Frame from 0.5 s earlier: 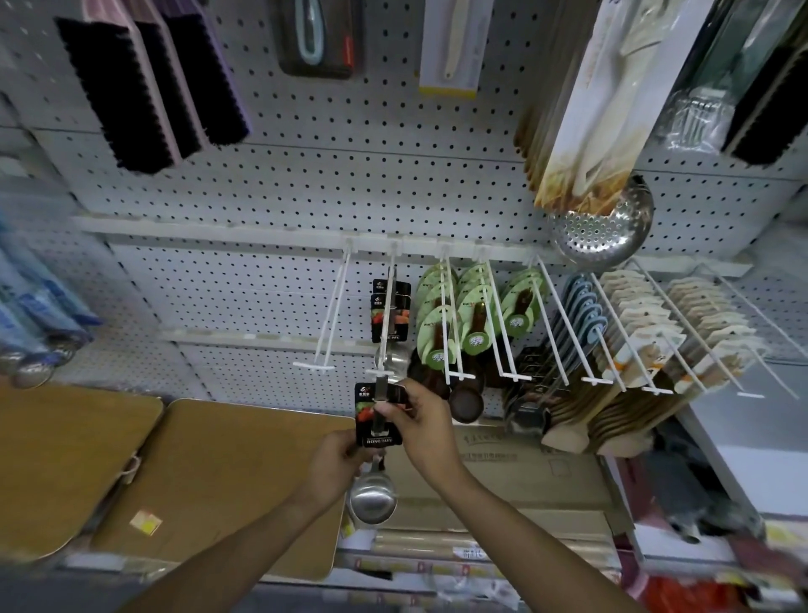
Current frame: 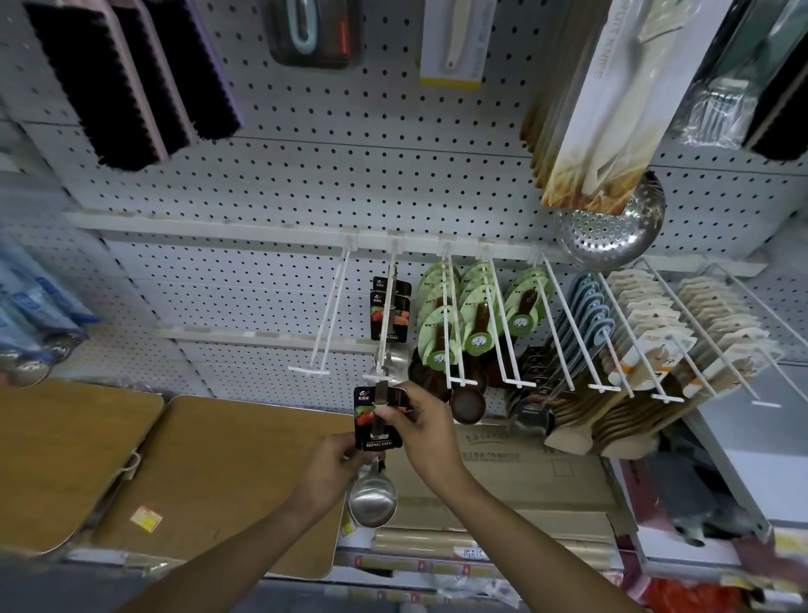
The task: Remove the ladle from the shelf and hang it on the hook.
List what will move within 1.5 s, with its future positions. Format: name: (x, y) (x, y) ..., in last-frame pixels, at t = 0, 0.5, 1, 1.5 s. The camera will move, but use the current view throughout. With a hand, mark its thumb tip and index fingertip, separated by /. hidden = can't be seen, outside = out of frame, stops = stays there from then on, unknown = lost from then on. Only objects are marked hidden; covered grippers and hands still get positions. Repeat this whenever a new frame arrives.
steel ladle with black label card: (376, 460) (374, 457) (379, 443) (380, 398)
left hand: (370, 452)/(379, 455) (366, 453)/(376, 451) (377, 434)/(383, 438) (377, 396)/(385, 393)
right hand: (378, 403)/(381, 405) (375, 407)/(381, 407) (380, 386)/(383, 382) (385, 347)/(387, 341)

